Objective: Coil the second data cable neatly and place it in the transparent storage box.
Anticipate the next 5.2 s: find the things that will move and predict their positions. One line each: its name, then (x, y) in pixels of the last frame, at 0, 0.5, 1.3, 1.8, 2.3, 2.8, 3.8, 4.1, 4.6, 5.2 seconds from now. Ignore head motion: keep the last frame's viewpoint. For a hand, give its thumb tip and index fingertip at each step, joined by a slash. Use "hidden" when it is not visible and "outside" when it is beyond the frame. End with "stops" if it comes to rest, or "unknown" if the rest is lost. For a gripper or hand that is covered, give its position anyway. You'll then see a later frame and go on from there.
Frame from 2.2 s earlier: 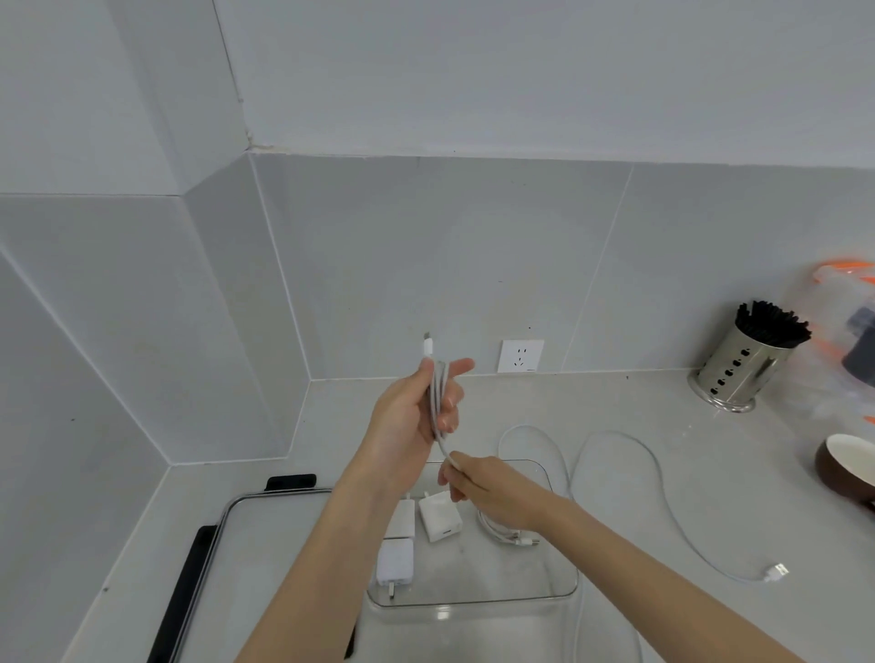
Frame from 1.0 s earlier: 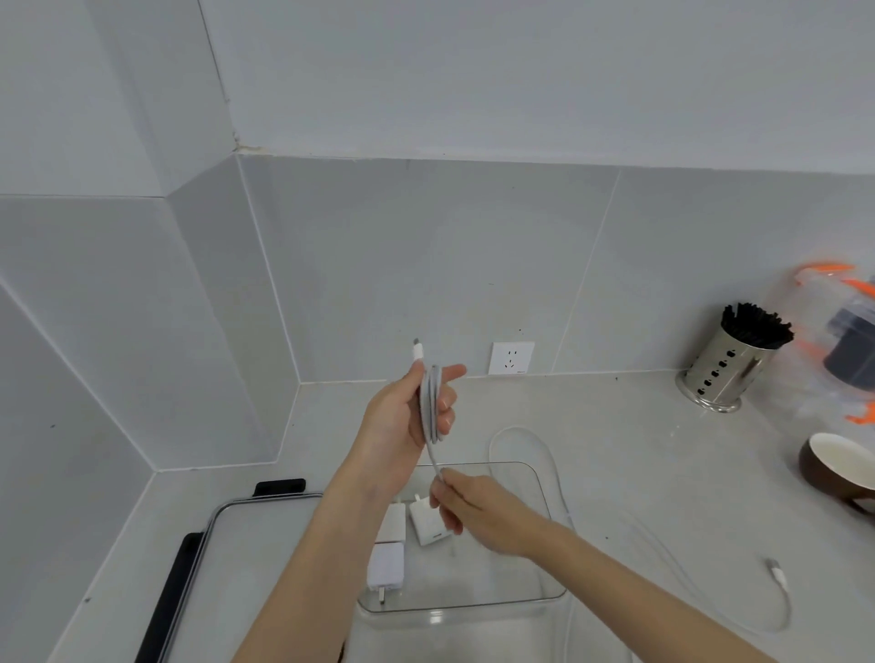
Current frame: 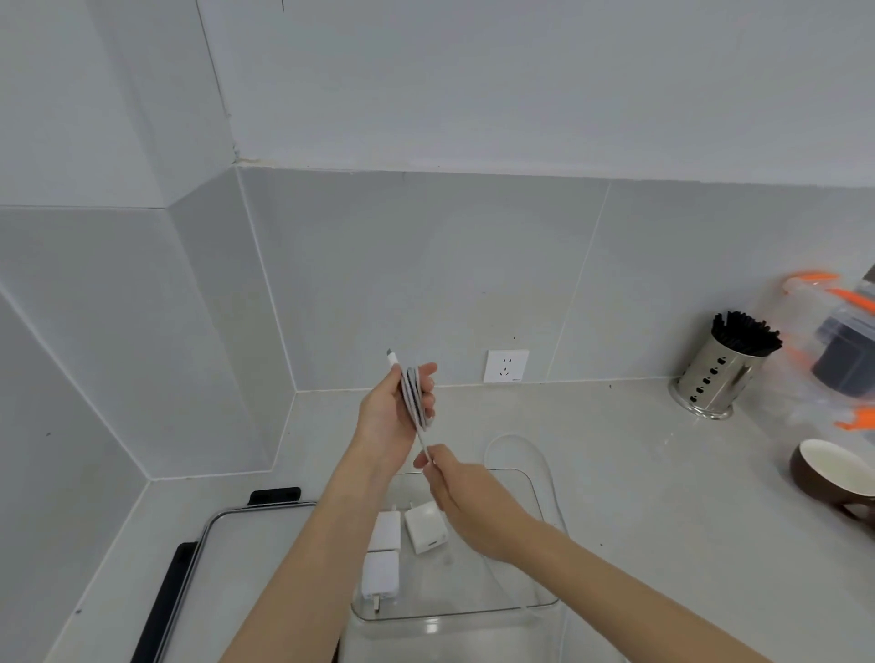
white data cable with orange-tipped plug: (413, 399) (469, 473) (433, 413) (472, 479) (422, 439) (422, 412) (435, 447) (398, 416) (401, 415) (415, 418)
left hand: (403, 365)/(442, 369) (467, 433)/(510, 462) (424, 370)/(470, 376) (479, 434)/(510, 475) (417, 407)/(442, 427) (399, 370)/(425, 384) (417, 414)/(403, 452) (366, 389)/(370, 426) (364, 392)/(378, 428) (383, 397)/(397, 435)
right hand: (426, 464)/(418, 463) (465, 418)/(484, 427) (431, 466)/(448, 498) (479, 440)/(492, 445) (455, 390)/(467, 406) (408, 462)/(427, 480) (432, 438)/(441, 462) (491, 428)/(477, 419) (445, 445)/(440, 455) (481, 422)/(472, 415)

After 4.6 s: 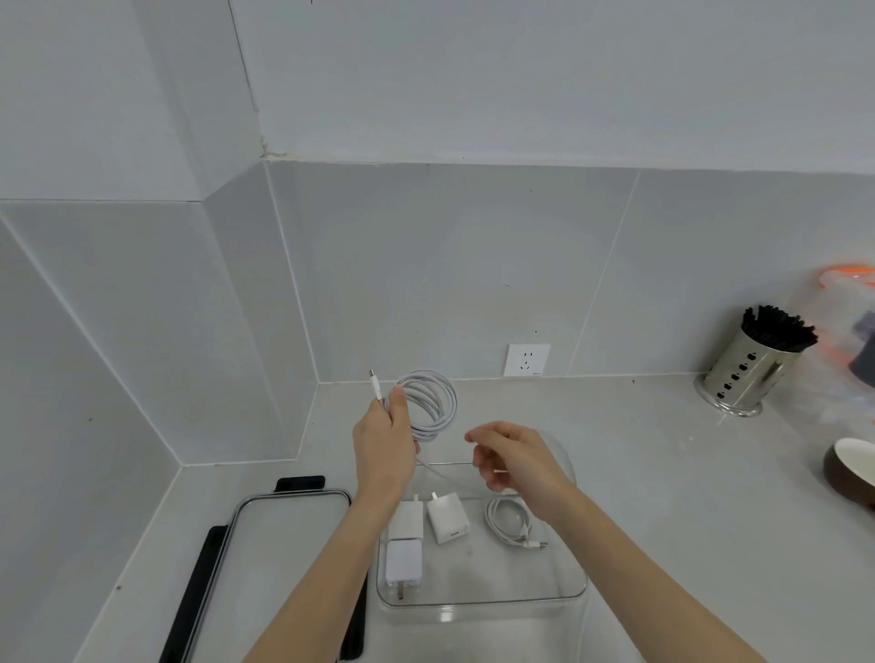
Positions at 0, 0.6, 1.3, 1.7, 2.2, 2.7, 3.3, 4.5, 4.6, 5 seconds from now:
white data cable with orange-tipped plug: (427, 406) (440, 409) (461, 420) (464, 431) (456, 438) (450, 425) (463, 437) (460, 455) (459, 454) (468, 458)
left hand: (391, 383)/(405, 419) (410, 388)/(423, 425) (430, 393)/(450, 428) (438, 405)/(450, 449) (431, 416)/(432, 457) (425, 403)/(436, 436) (440, 409)/(440, 443) (447, 416)/(452, 444) (446, 415)/(450, 443) (453, 426)/(455, 458)
right hand: (470, 437)/(465, 446) (506, 414)/(496, 407) (485, 392)/(449, 425) (446, 423)/(465, 377) (498, 370)/(496, 370) (507, 417)/(508, 423) (473, 454)/(467, 454) (445, 437)/(445, 414) (442, 434)/(447, 417) (440, 418)/(442, 407)

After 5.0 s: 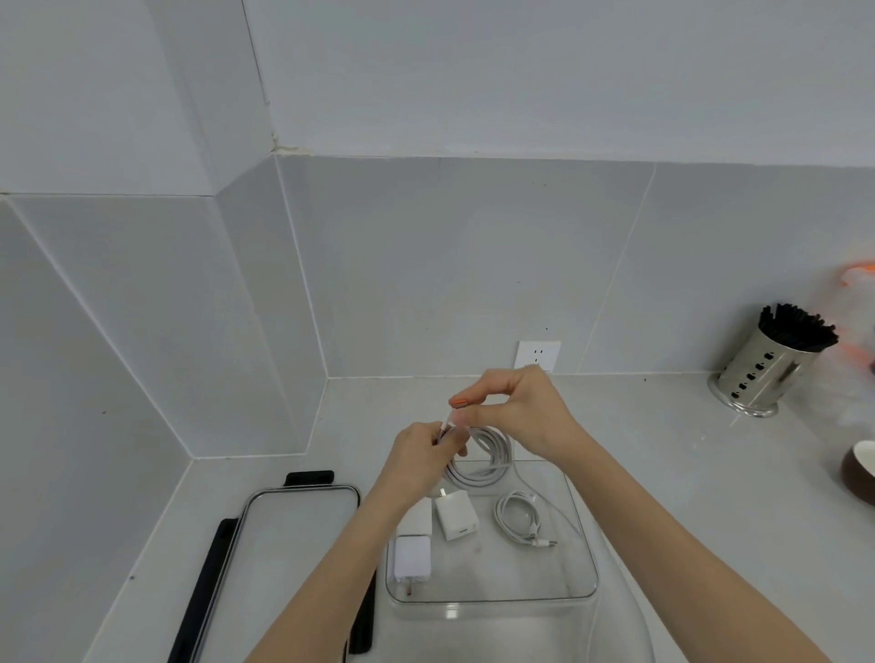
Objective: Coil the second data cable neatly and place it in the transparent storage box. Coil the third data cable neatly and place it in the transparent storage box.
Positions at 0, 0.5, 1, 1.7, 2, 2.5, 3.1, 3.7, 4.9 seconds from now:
white data cable with orange-tipped plug: (479, 457) (474, 457) (475, 519) (462, 575) stops
thin white USB data cable: (602, 540) (602, 540) (602, 540) (602, 540) (602, 540) (602, 540) (638, 571) (654, 551) (492, 437)
left hand: (464, 423)/(465, 456) (455, 440)/(465, 464) (440, 480)/(457, 503) (448, 534)/(446, 562) (438, 550)/(448, 557) (524, 541)/(525, 506) outside outside (440, 414)/(455, 409)
right hand: (451, 416)/(453, 404) (475, 433)/(471, 412) (493, 513)/(488, 503) (475, 571)/(477, 555) (478, 563)/(479, 558) (608, 498)/(600, 494) (649, 625)/(645, 617) (660, 587)/(655, 578) (524, 451)/(515, 447)

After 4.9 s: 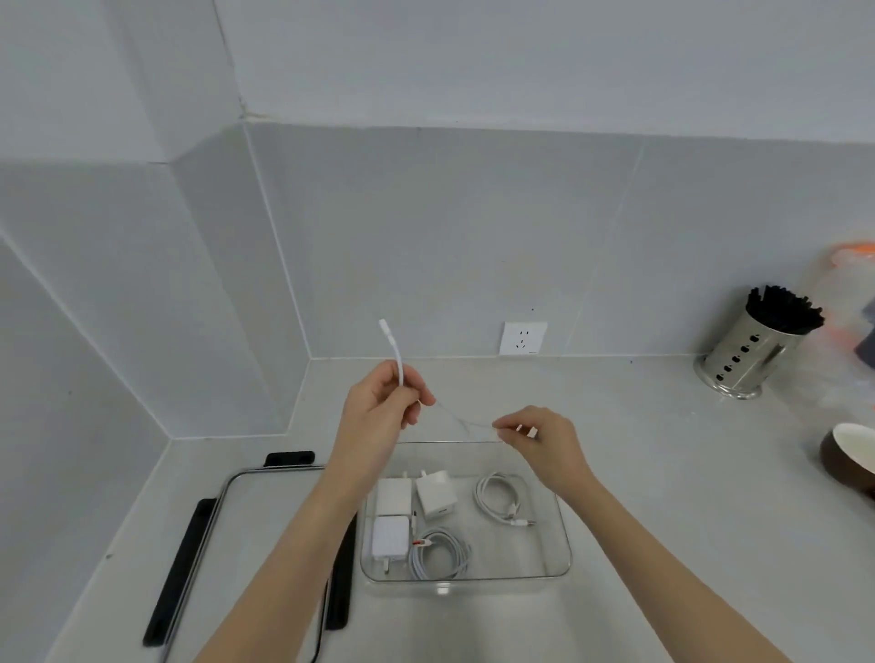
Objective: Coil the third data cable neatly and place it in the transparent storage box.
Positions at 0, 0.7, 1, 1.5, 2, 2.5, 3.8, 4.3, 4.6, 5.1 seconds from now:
thin white USB data cable: (454, 418) (376, 430) (361, 428) (346, 390) (373, 412) (384, 404) (385, 434) (368, 387) (362, 380) (391, 446)
left hand: (410, 395)/(424, 390) (423, 366)/(427, 399) (433, 381)/(469, 426) (399, 380)/(435, 385) (399, 363)/(439, 361) (418, 357)/(472, 374) (439, 392)/(471, 422) (399, 358)/(443, 370) (400, 341)/(447, 356) (450, 408)/(479, 435)
right hand: (501, 432)/(492, 428) (395, 470)/(377, 456) (409, 410)/(407, 418) (405, 374)/(413, 397) (418, 455)/(404, 422) (439, 451)/(436, 457) (447, 395)/(478, 406) (407, 418)/(409, 429) (419, 466)/(424, 491) (470, 399)/(500, 390)

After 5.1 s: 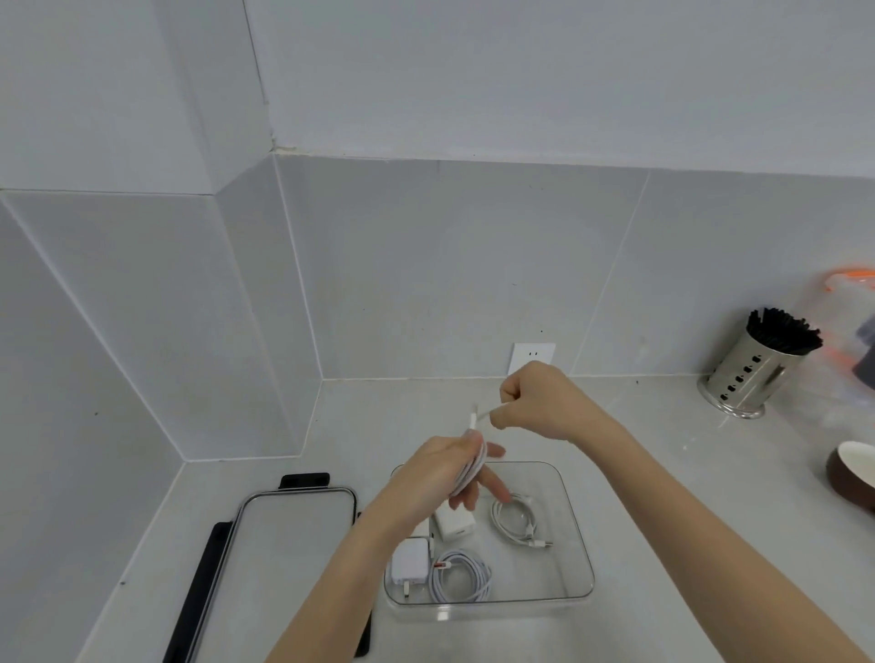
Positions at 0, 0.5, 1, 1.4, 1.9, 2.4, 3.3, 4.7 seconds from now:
thin white USB data cable: (470, 462) (430, 410) (441, 440) (441, 462) (444, 463) (423, 446) (453, 459) (475, 500)
left hand: (480, 428)/(507, 455) (415, 379)/(458, 382) (440, 394)/(439, 425) (421, 410)/(437, 446) (429, 422)/(422, 462) (399, 415)/(393, 458) (438, 424)/(442, 463) (472, 463)/(449, 495)
right hand: (496, 420)/(529, 410) (448, 441)/(443, 461) (488, 419)/(451, 429) (441, 430)/(452, 456) (450, 433)/(457, 455) (527, 438)/(500, 423) (443, 447)/(437, 444) (461, 419)/(450, 423)

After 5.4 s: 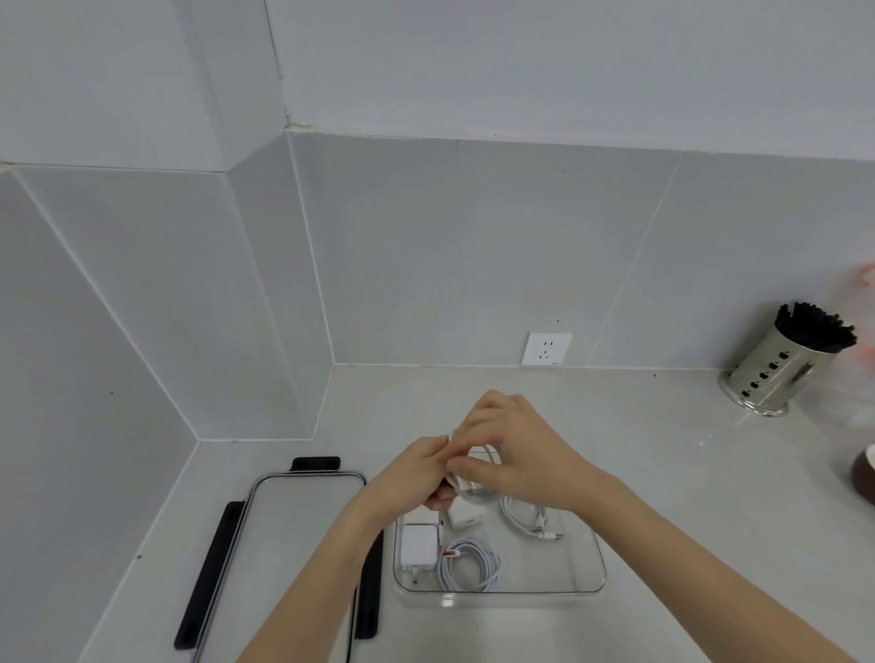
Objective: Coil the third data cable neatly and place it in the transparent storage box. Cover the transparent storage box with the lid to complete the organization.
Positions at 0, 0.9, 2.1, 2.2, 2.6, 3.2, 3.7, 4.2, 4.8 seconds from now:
thin white USB data cable: (473, 476) (486, 464) (533, 521) (538, 539) (539, 565) (529, 571) (543, 569) stops
left hand: (456, 459)/(457, 476) (479, 443)/(480, 465) (522, 518)/(507, 550) (526, 533)/(514, 560) (509, 546)/(507, 563) (500, 550)/(501, 558) (318, 488)/(323, 476) (213, 554)/(201, 547) (209, 526)/(217, 534)
right hand: (446, 461)/(432, 463) (469, 462)/(477, 429) (547, 521)/(548, 507) (551, 534)/(551, 522) (556, 537)/(543, 535) (556, 535)/(542, 527) (401, 464)/(391, 454) (356, 541)/(362, 529) (353, 525)/(359, 516)

